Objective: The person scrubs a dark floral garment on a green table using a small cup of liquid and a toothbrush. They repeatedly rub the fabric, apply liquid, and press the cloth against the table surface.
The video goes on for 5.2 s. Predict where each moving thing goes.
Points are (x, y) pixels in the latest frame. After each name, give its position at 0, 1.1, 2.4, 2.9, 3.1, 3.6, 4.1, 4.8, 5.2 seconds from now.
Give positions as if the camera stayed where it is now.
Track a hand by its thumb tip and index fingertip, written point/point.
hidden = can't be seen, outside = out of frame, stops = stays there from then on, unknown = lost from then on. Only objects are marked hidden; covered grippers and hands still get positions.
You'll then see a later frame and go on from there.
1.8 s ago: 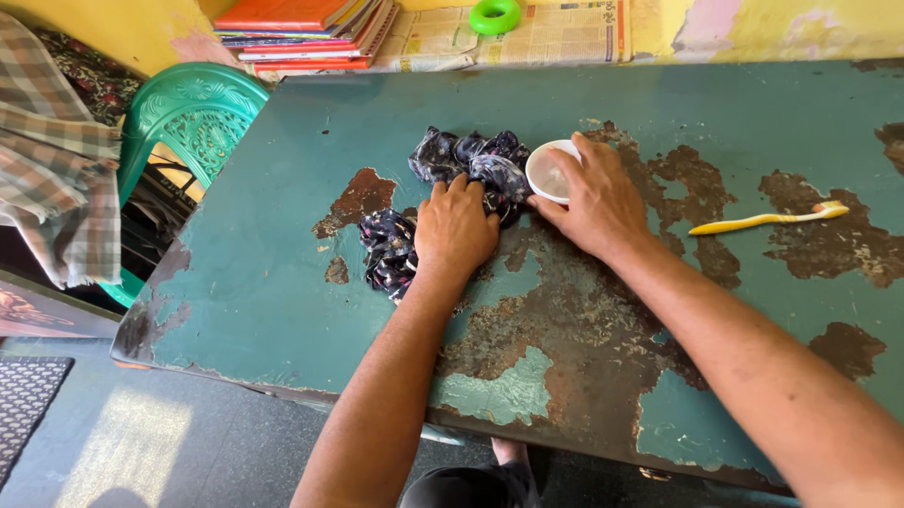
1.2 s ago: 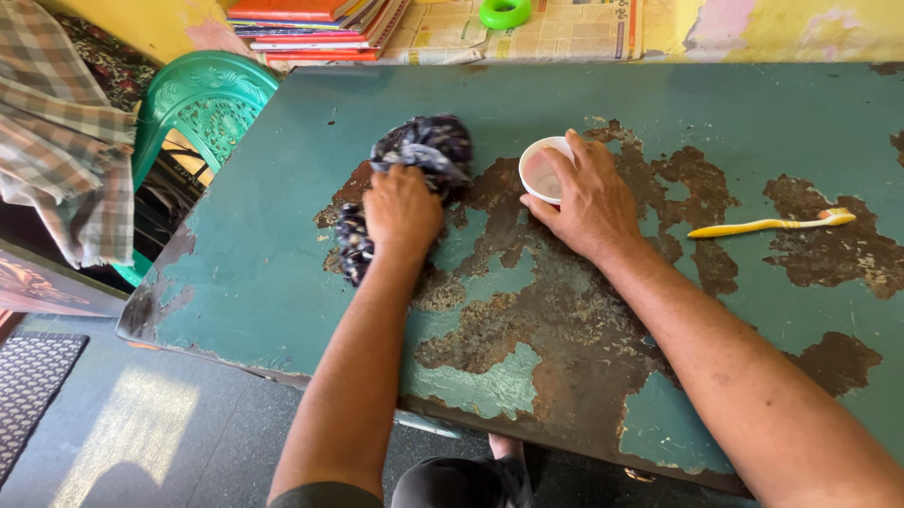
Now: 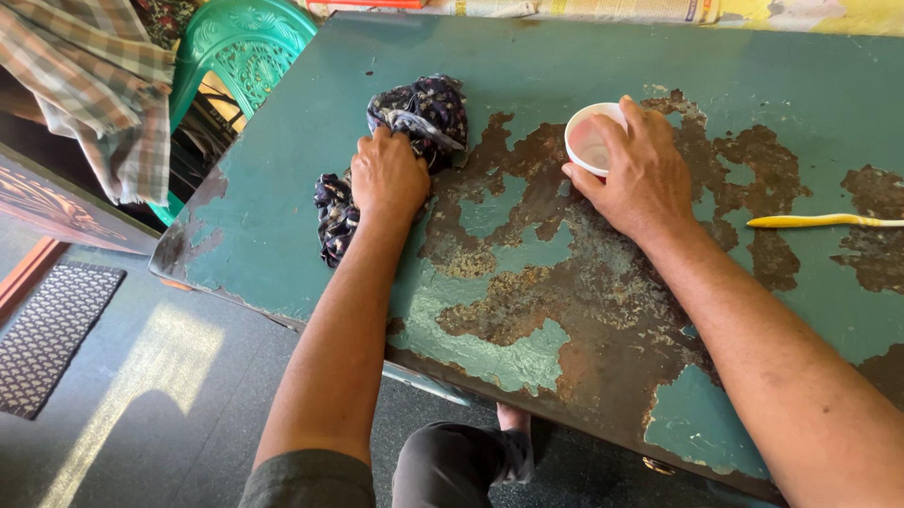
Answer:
dark floral garment: (395, 152) (446, 175) (479, 189) (479, 189) (479, 189) (479, 189) (464, 197) (496, 194) (519, 200)
small red and white cup: (599, 140) (585, 138) (559, 118) (464, 109) (452, 104) (393, 95) (373, 109) (374, 109) (362, 128)
left hand: (420, 163)/(397, 152) (521, 179)/(502, 138) (501, 145)/(481, 77) (501, 153)/(455, 63) (489, 136)/(438, 49) (447, 116)/(378, 57) (417, 121)/(360, 86) (421, 133)/(362, 95) (450, 99)/(430, 85)
right hand: (566, 175)/(600, 122) (561, 173)/(586, 118) (542, 153)/(574, 76) (472, 138)/(477, 52) (464, 136)/(466, 50) (451, 140)/(488, 86) (472, 240)/(480, 176) (524, 231)/(539, 178) (555, 199)/(556, 173)

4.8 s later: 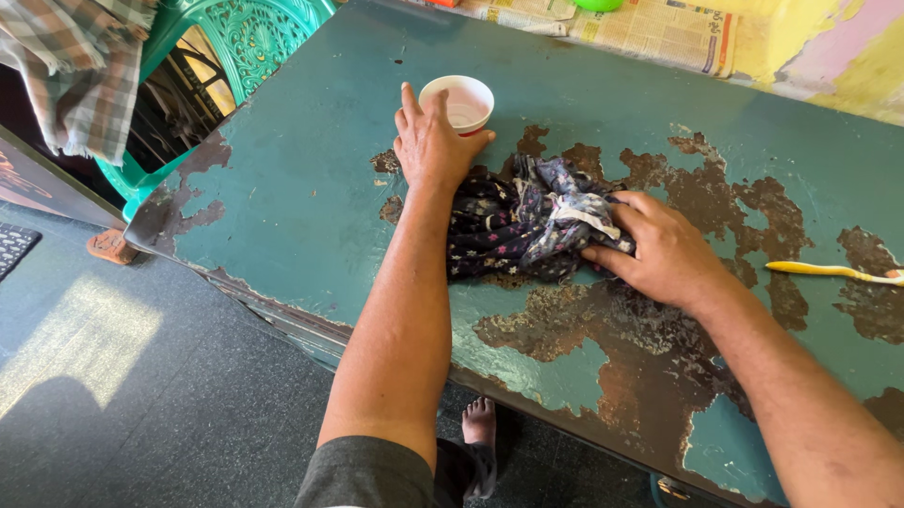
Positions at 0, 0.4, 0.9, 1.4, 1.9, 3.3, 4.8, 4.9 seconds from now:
dark floral garment: (531, 219) (553, 229) (591, 208) (612, 203) (625, 228) (622, 278) (606, 266) (608, 266)
small red and white cup: (458, 109) (457, 122) (457, 122) (457, 122) (457, 122) (457, 122) (442, 122) (419, 118)
left hand: (489, 144)/(439, 93) (555, 118)/(527, 101) (572, 164)/(573, 170) (548, 141)/(554, 126) (584, 190)/(567, 176) (615, 228)/(590, 187) (477, 142)/(422, 87) (454, 141)/(399, 83)
right hand: (587, 257)/(606, 210) (626, 232)/(625, 209) (673, 188)/(678, 167) (729, 193)/(698, 186) (719, 156)/(719, 154) (660, 202)/(666, 157) (555, 262)/(570, 209) (554, 257)/(567, 207)

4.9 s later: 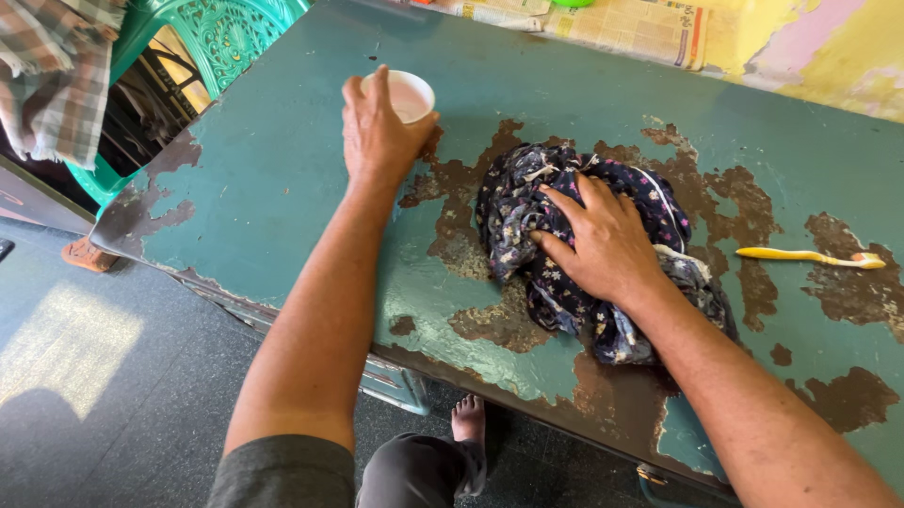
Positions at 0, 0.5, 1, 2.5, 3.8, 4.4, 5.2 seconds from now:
dark floral garment: (593, 247) (561, 213) (526, 221) (577, 207) (571, 187) (571, 187) (549, 187)
small red and white cup: (398, 102) (353, 94) (367, 95) (532, 81) (816, 170) (816, 170) (764, 173)
yellow toothbrush: (811, 255) (811, 255) (811, 255) (811, 255) (811, 255) (830, 258) (719, 115)
left hand: (435, 125)/(377, 67) (401, 110)/(334, 61) (411, 109)/(347, 61) (545, 105)/(508, 48) (842, 246)/(825, 212) (806, 252)/(804, 254) (743, 151)/(700, 146)
right hand: (537, 236)/(549, 186) (516, 202)/(512, 156) (454, 220)/(445, 192) (533, 202)/(541, 165) (538, 191)/(553, 150) (541, 195)/(557, 158) (525, 196)/(540, 153)

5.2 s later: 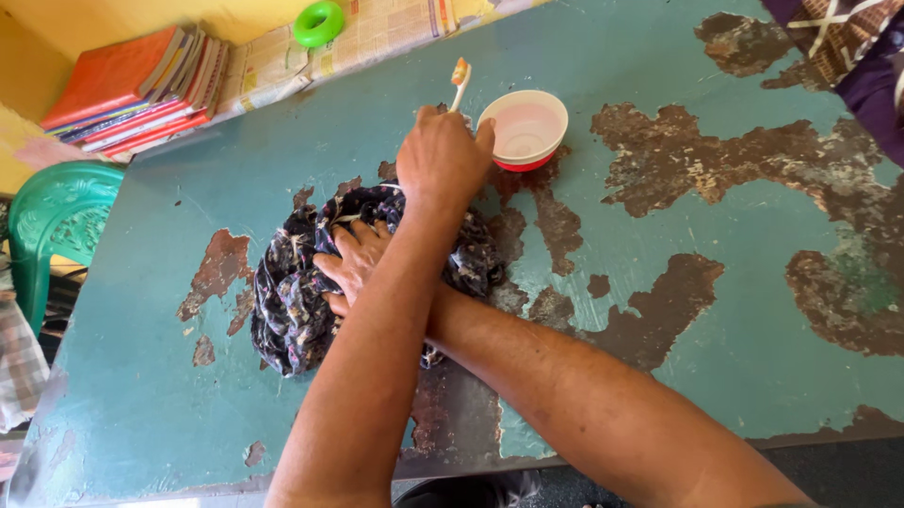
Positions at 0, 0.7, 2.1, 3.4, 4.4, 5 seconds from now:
dark floral garment: (353, 275) (392, 291) (357, 311) (361, 302) (367, 239) (499, 154)
small red and white cup: (523, 130) (330, 184) (167, 313) (160, 305) (178, 302) (181, 293)
yellow toothbrush: (455, 102) (279, 173) (144, 337) (127, 378) (149, 370) (156, 359)
left hand: (488, 125)/(460, 139) (284, 195)/(280, 206) (134, 373)/(128, 361) (196, 292)/(123, 299) (213, 290)/(150, 295) (216, 283)/(154, 286)
right hand: (334, 301)/(322, 254) (331, 327)/(318, 284) (321, 334)/(304, 290) (322, 328)/(312, 288) (344, 260)/(345, 227) (465, 171)/(479, 141)

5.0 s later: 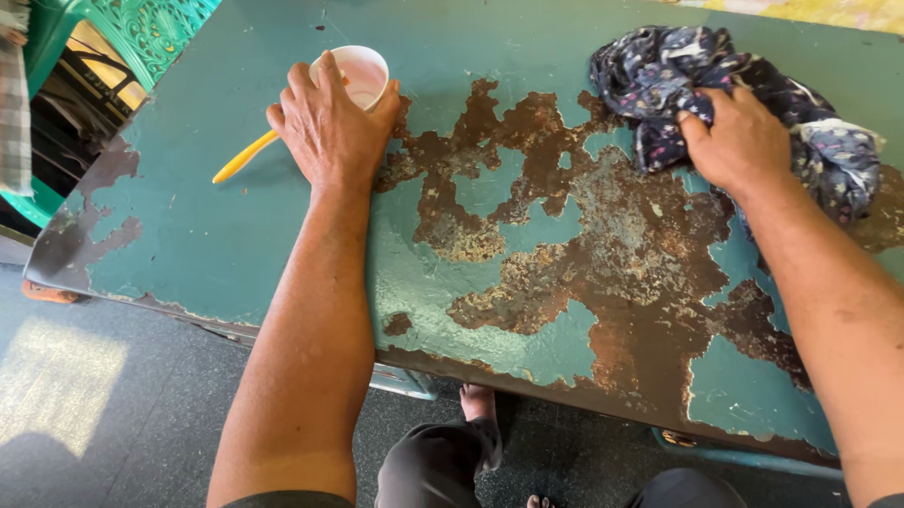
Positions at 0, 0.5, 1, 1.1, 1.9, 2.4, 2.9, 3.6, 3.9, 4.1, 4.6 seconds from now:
dark floral garment: (727, 116) (582, 168) (605, 130) (626, 114) (797, 129) (843, 117) (853, 113) (867, 144) outside outside (886, 112)
small red and white cup: (352, 80) (352, 75) (353, 71) (352, 73) (402, 59) (634, 47) (648, 54) (655, 39) (654, 42) (658, 43) (662, 45)
yellow toothbrush: (266, 140) (269, 138) (268, 133) (269, 134) (303, 107) (522, 88) (536, 86) (541, 71) stops
left hand: (393, 91)/(327, 56) (394, 85)/(333, 59) (393, 82)/(335, 54) (393, 83)/(336, 53) (439, 82)/(384, 32) (677, 68)/(621, 30) (691, 77)/(634, 31) (698, 64)/(641, 15) (701, 67)/(639, 18) (704, 68)/(643, 21) (698, 75)/(649, 16)
right hand: (686, 115)/(706, 93) (510, 205)/(520, 172) (569, 133)/(587, 101) (594, 113)/(618, 84) (761, 116)/(792, 98) (783, 113)/(815, 86) (791, 109)/(818, 89) (802, 170)/(823, 135) outside (869, 133)/(897, 111) (799, 97)/(826, 68)

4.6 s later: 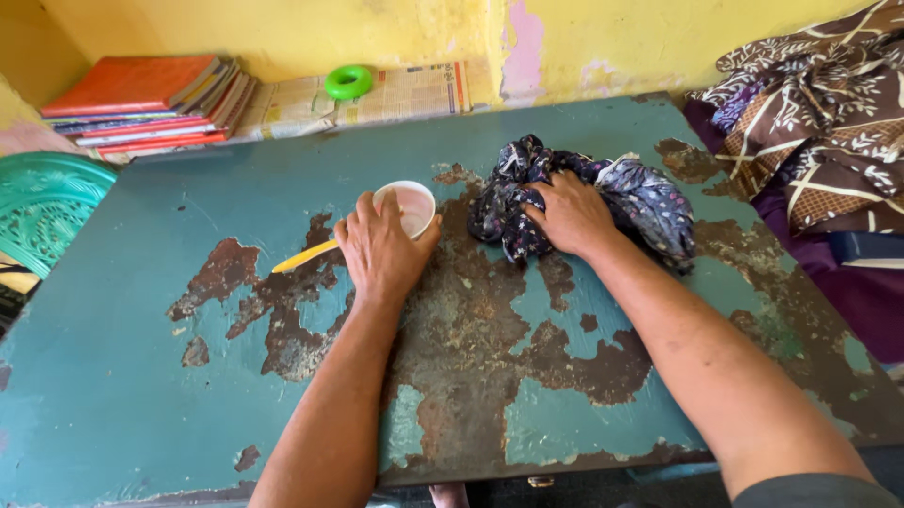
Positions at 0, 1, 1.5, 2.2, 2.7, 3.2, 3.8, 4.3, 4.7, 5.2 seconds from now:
dark floral garment: (579, 202) (699, 169) (663, 212) (541, 249) (664, 190) (714, 178) (685, 238) (512, 301) (541, 279) (516, 285)
small red and white cup: (404, 210) (409, 213) (407, 220) (401, 222) (404, 220) (407, 221) (406, 223) (401, 229) stops
yellow toothbrush: (323, 248) (331, 251) (328, 253) (322, 259) (325, 260) (328, 259) (322, 257) (314, 264) stops
left hand: (437, 221)/(389, 195) (441, 222)/(394, 200) (440, 231)/(391, 203) (433, 230)/(384, 211) (437, 232)/(390, 215) (439, 231)/(393, 209) (439, 236)/(393, 210) (434, 243)/(385, 212) (432, 249)/(383, 216) (430, 246)/(375, 213)
right hand: (525, 208)/(534, 185) (662, 166)/(684, 153) (601, 229)/(615, 215) (492, 298)/(491, 271) (641, 201)/(655, 179) (720, 198)/(745, 187) (656, 279)/(665, 265) (456, 369)/(446, 322) (568, 316)/(561, 259) (535, 317)/(519, 266)

